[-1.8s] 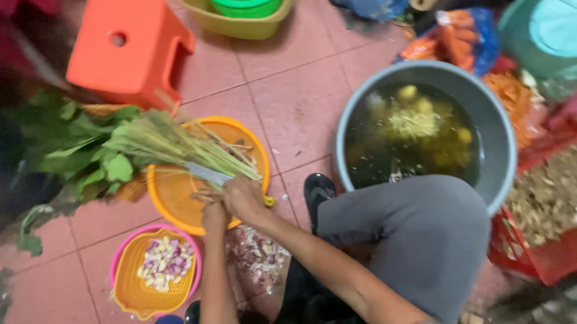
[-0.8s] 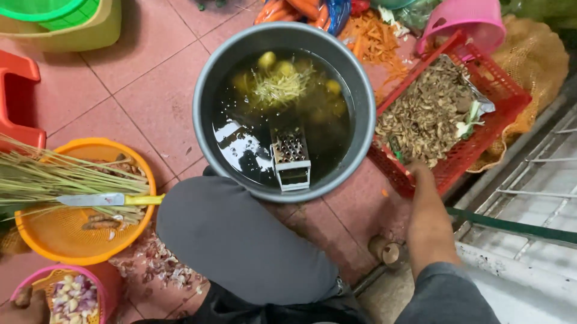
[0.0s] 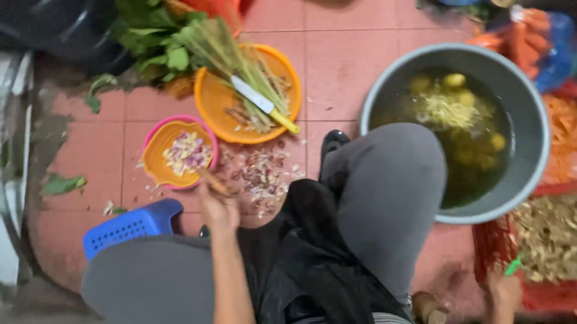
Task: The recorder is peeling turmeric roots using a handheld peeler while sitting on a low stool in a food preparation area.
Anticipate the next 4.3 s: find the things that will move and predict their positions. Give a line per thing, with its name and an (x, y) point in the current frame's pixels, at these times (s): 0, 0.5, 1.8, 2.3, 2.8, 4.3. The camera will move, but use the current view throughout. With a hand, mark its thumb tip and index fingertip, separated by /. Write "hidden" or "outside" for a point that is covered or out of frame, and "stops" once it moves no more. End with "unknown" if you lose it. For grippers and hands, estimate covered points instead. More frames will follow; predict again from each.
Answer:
turmeric root: (215, 183) (240, 197) (244, 217) (247, 214) (250, 215) (242, 217)
green-handled peeler: (512, 267) (371, 138) (250, 200) (248, 216) (256, 191) (250, 192)
left hand: (202, 176)/(214, 171) (228, 197)/(245, 193) (230, 216)/(246, 220) (239, 218)/(252, 223) (241, 218)/(253, 224) (233, 222)/(242, 221)
right hand: (491, 267)/(505, 275) (380, 151)/(383, 137) (251, 205)/(246, 197) (252, 211)/(247, 201) (259, 200)/(253, 188) (254, 201)/(253, 193)

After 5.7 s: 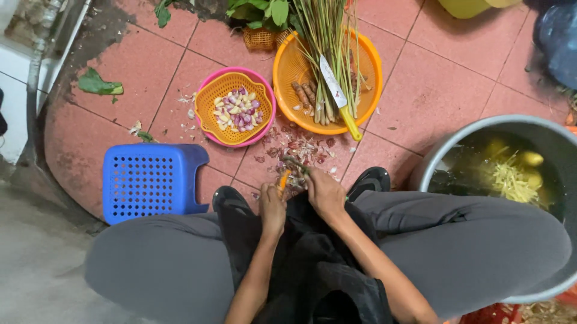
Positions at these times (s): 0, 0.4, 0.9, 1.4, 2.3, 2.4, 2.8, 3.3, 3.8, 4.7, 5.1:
green-handled peeler: (304, 169) (298, 172) (296, 174) (310, 164) (296, 188) (297, 183) (294, 188) (298, 180) (298, 178) (303, 172) (297, 179)
left hand: (271, 184)/(278, 189) (268, 183)/(275, 189) (270, 182)/(272, 186) (273, 183)/(276, 185) (284, 191)/(282, 188) (283, 192)/(282, 189) (280, 192)/(279, 190) (280, 193)/(278, 190) (277, 193)/(274, 190) stops
right hand: (302, 180)/(303, 172) (298, 184)/(301, 176) (297, 185)/(299, 174) (308, 172)/(311, 167) (302, 195)/(308, 190) (304, 191)/(310, 189) (301, 191)/(309, 189) (301, 189)/(310, 189) (305, 182)/(313, 181) (306, 180)/(313, 181) (303, 184)/(311, 184)

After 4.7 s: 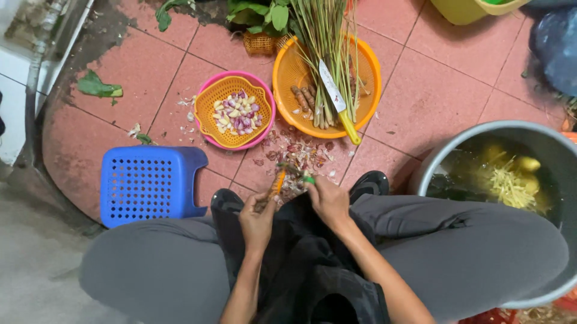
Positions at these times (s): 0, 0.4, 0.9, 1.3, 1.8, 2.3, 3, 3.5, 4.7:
turmeric root: (277, 184) (278, 181) (283, 181) (281, 183) (280, 183) (284, 182) (286, 183) (295, 189) (283, 187)
green-handled peeler: (304, 176) (297, 182) (308, 170) (310, 170) (295, 182) (310, 172) (321, 169) (311, 171) (294, 190)
left hand: (275, 198)/(272, 194) (275, 195)/(273, 191) (275, 197)/(275, 197) (275, 198)/(274, 195) (277, 193)/(272, 186) (274, 196)/(271, 192) (279, 198)/(275, 192) (285, 199)/(285, 191) (278, 199)/(278, 191)
right hand: (306, 184)/(313, 185) (303, 188)/(312, 188) (307, 184)/(316, 186) (315, 177)/(321, 178) (299, 191)/(301, 178) (307, 181)/(312, 176) (315, 175)/(319, 172) (307, 181)/(309, 176) (296, 195)/(301, 187)

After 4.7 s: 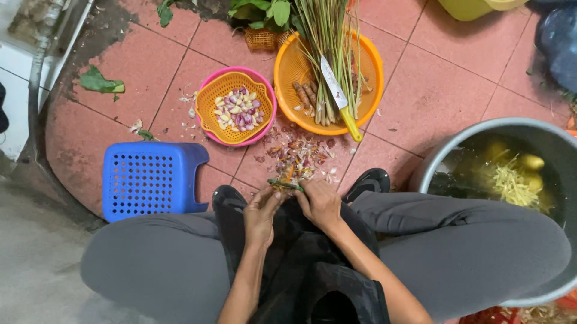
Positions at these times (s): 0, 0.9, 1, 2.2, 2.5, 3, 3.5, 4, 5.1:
green-handled peeler: (294, 186) (293, 183) (290, 189) (320, 168) (307, 169) (303, 174) (311, 171) (317, 168) (321, 167)
right hand: (296, 191)/(301, 184) (298, 186)/(303, 179) (292, 191)/(298, 184) (313, 174)/(320, 173) (306, 178)/(313, 177) (303, 181)/(310, 179) (307, 179)/(313, 177) (310, 176)/(318, 177) (319, 172)/(324, 170)

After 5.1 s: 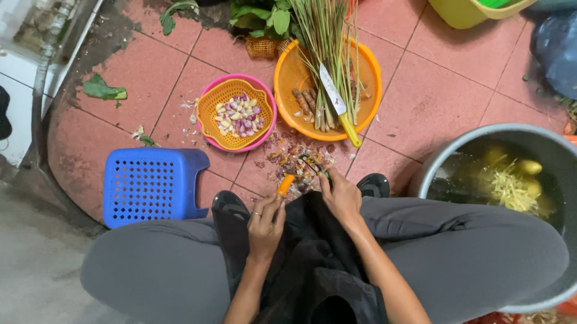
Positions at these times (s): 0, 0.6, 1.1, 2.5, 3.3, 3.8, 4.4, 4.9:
turmeric root: (285, 186) (292, 195) (288, 197) (290, 191) (288, 195) stops
green-handled peeler: (320, 171) (327, 171) (316, 177) (292, 212) (314, 174) (317, 174) (308, 186) (299, 194)
left hand: (281, 204)/(278, 198) (290, 204)/(287, 192) (287, 201)/(291, 193) (276, 196)/(290, 191) (283, 200)/(291, 202) (284, 201)/(289, 206) (282, 199)/(285, 199) (288, 200)/(291, 198)
right hand: (318, 176)/(323, 174) (313, 179)/(312, 180) (313, 188)/(314, 187) (297, 212)/(295, 193) (311, 183)/(313, 176) (313, 183)/(315, 173) (306, 190)/(308, 182) (298, 197)/(301, 188)

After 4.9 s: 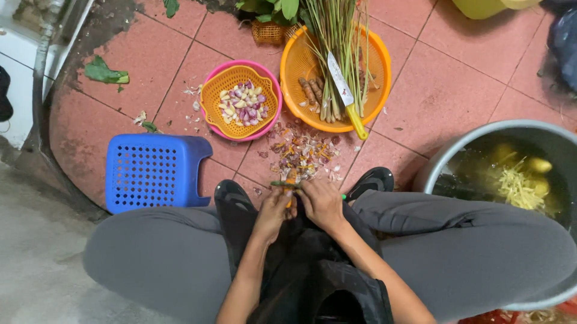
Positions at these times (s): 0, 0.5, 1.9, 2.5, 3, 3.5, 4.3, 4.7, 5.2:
green-handled peeler: (302, 187) (300, 189) (309, 181) (322, 170) (307, 183) (302, 188) (311, 177) (300, 190) (311, 174)
left hand: (290, 194)/(294, 192) (287, 195)/(292, 194) (283, 192)/(292, 194) (290, 196)/(287, 186) (292, 196)/(293, 192) (284, 194)/(287, 195) (290, 195)/(284, 185) (291, 199)/(292, 193) (291, 201)/(291, 196)
right hand: (301, 191)/(304, 182) (302, 188)/(305, 180) (309, 185)/(312, 178) (316, 176)/(320, 171) (304, 187)/(307, 179) (304, 186)/(307, 179) (311, 181)/(314, 174) (301, 190)/(304, 182) (306, 181)/(312, 177)

